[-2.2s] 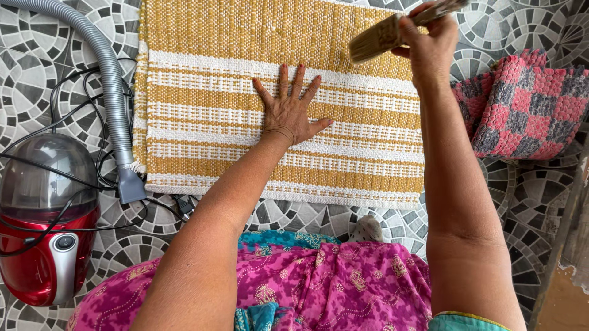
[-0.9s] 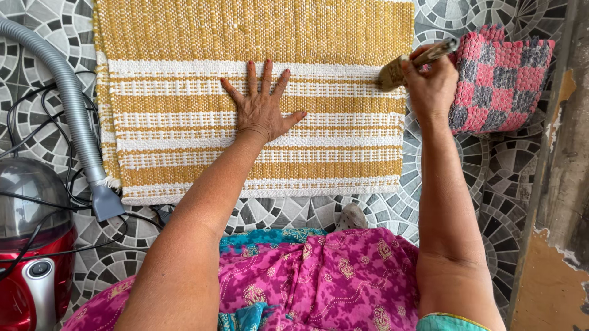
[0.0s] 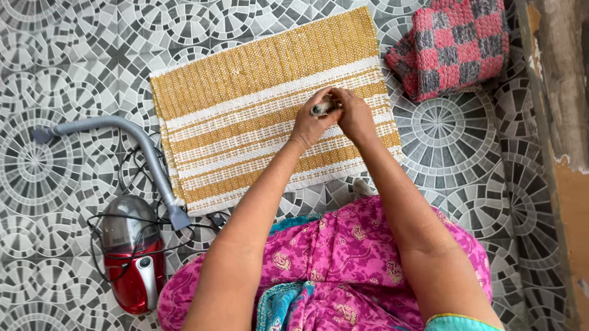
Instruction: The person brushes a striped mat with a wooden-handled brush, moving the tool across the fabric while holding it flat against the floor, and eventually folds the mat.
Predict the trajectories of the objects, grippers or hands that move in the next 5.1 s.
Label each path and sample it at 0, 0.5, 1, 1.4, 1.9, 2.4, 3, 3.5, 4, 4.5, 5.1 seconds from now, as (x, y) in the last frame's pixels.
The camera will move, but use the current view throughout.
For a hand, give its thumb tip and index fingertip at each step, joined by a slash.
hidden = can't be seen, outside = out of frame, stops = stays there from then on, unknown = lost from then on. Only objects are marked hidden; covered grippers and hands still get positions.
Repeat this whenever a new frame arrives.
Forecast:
wooden-handled paintbrush: (325, 107) (311, 99) (280, 79) (276, 69) (260, 67) (253, 82) (276, 97) (276, 118) (321, 137) (343, 137) (383, 134)
left hand: (343, 119)/(331, 88) (309, 96)/(310, 95) (285, 78)/(286, 74) (278, 69)/(279, 66) (263, 65)/(263, 62) (256, 80)/(258, 79) (273, 93)/(274, 92) (279, 114)/(281, 114) (290, 172)/(276, 132) (283, 197)/(281, 145) (288, 192)/(283, 140)
right hand: (338, 105)/(337, 89) (348, 107)/(348, 89) (347, 108)/(347, 90) (347, 110)/(347, 93) (345, 110)/(346, 93) (346, 110)/(347, 93) (347, 107)/(348, 89) (331, 118)/(334, 90) (316, 137)/(315, 129) (339, 136)/(340, 125) (370, 136)/(369, 124)

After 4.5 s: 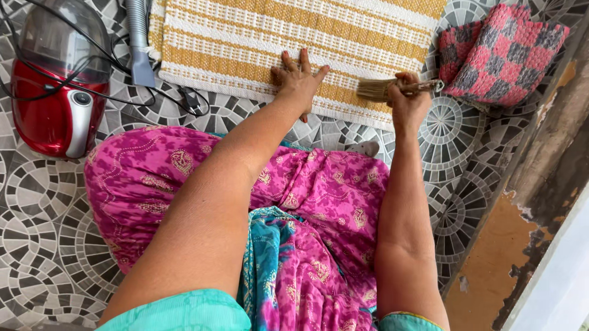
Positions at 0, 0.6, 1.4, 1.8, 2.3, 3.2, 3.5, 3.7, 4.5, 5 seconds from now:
wooden-handled paintbrush: (399, 89) (436, 106) (412, 104) (426, 105) (515, 138) (377, 73) (377, 61) (381, 62) (335, 57) (352, 61)
left hand: (301, 119)/(326, 63) (306, 116)/(329, 59) (307, 115)/(331, 56) (306, 108)/(330, 52) (309, 105)/(322, 85) (300, 94)/(303, 65) (318, 81)/(304, 39) (322, 92)/(311, 48) (286, 76)/(278, 39) (279, 70)/(279, 41)
right hand: (395, 87)/(402, 76) (423, 101)/(430, 90) (412, 100)/(422, 90) (426, 101)/(438, 93) (496, 131)/(522, 117) (374, 73)/(381, 57) (370, 60)/(379, 45) (368, 60)/(374, 45) (320, 58)/(323, 44) (332, 58)/(335, 50)

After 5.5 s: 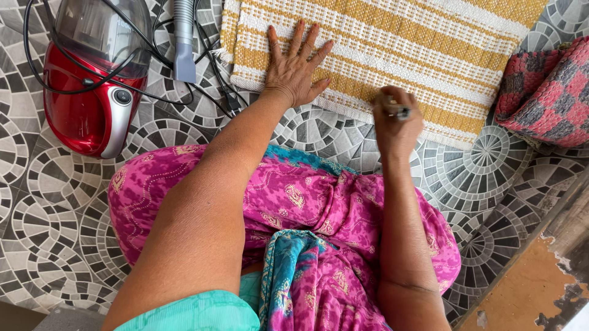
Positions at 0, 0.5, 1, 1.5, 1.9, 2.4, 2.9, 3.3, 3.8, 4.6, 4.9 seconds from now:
wooden-handled paintbrush: (391, 107) (373, 94) (402, 72) (388, 56) (392, 3) outside outside outside outside outside outside
left hand: (327, 78)/(331, 40) (337, 70)/(332, 33) (344, 64)/(362, 35) (349, 75)/(366, 48) (354, 73)/(365, 32) (356, 65)/(367, 23) (360, 63)/(362, 12) (361, 62)/(363, 11) outside outside outside
right hand: (380, 98)/(385, 88) (366, 92)/(375, 80) (388, 73)/(403, 55) (381, 56)/(391, 38) (379, 3)/outside outside outside outside outside outside outside

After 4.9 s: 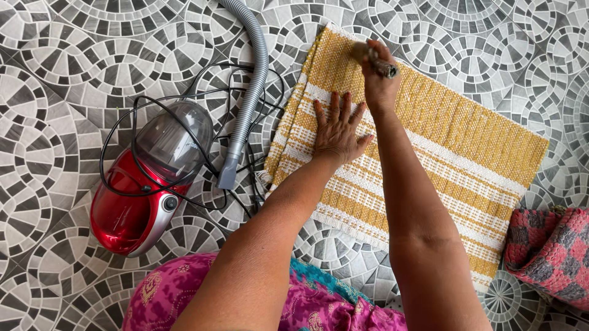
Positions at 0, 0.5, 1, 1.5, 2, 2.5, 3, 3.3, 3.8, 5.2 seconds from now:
wooden-handled paintbrush: (374, 60) (378, 67) (404, 102) (407, 118) (356, 118) (349, 101) (342, 101) (317, 82) (329, 105) (296, 120)
left hand: (371, 136)/(362, 101) (371, 139)/(363, 105) (369, 140)/(361, 107) (369, 141)/(353, 106) (360, 148)/(352, 104) (349, 97)/(349, 99) (344, 90)/(343, 92) (318, 72)/(319, 73) (331, 93)/(331, 93) (299, 113)/(299, 115)
right hand: (365, 56)/(370, 40) (369, 66)/(374, 53) (392, 95)/(398, 83) (401, 118)/(404, 104) (359, 129)/(373, 109) (363, 136)/(378, 120) (365, 139)/(378, 122) (364, 139)/(375, 123) (361, 140)/(372, 124) (357, 139)/(368, 124)

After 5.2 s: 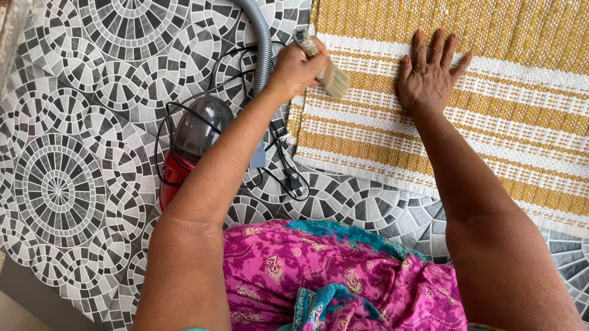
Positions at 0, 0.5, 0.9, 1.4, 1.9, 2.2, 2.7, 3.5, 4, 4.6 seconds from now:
wooden-handled paintbrush: (321, 64) (322, 81) (319, 95) (315, 87) (304, 98) (304, 94) (320, 97) (465, 115) (479, 63) (473, 19)
left hand: (321, 55)/(323, 58) (322, 71)/(323, 73) (323, 85)/(324, 82) (317, 81)/(319, 81) (305, 87)/(305, 88) (309, 88)/(310, 92) (329, 96)/(325, 98) (370, 117)/(354, 86) (373, 118)/(355, 87) (375, 119)/(357, 87)
right hand: (405, 57)/(420, 31) (405, 55)/(420, 30) (388, 66)/(397, 44) (368, 126)/(383, 97) (372, 120)/(388, 91) (378, 117)/(389, 90) (376, 118)/(387, 91) (423, 122)/(435, 103) (445, 73)/(454, 52) (454, 24)/(469, 1)

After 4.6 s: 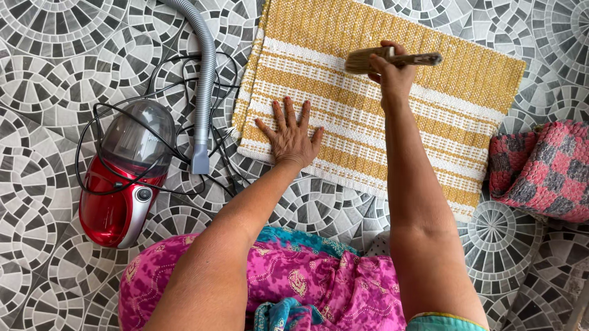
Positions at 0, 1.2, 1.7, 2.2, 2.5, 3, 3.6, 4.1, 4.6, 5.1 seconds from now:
wooden-handled paintbrush: (390, 60) (442, 39) (477, 69) (507, 72) (498, 97) (439, 126) (480, 179) (487, 193) (470, 223) (494, 239)
yellow and white striped mat: (375, 107) (375, 107) (375, 107) (375, 107) (375, 107) (375, 107) (375, 107) (375, 107) (390, 124) (388, 123)
left hand: (321, 129)/(306, 102) (321, 131)/(307, 104) (369, 117)/(365, 83) (377, 121)/(370, 88) (377, 124)/(370, 91) (370, 132)/(366, 97) (367, 132)/(363, 97) (358, 132)/(348, 96) (279, 130)/(235, 89) (247, 104)/(233, 84)
right hand: (378, 62)/(387, 46) (433, 41)/(450, 33) (468, 67)/(478, 62) (503, 68)/(516, 64) (487, 95)/(496, 89) (433, 123)/(441, 115) (469, 173)/(478, 165) (477, 191)/(486, 188) (461, 211)/(471, 210) (492, 214)/(497, 205)

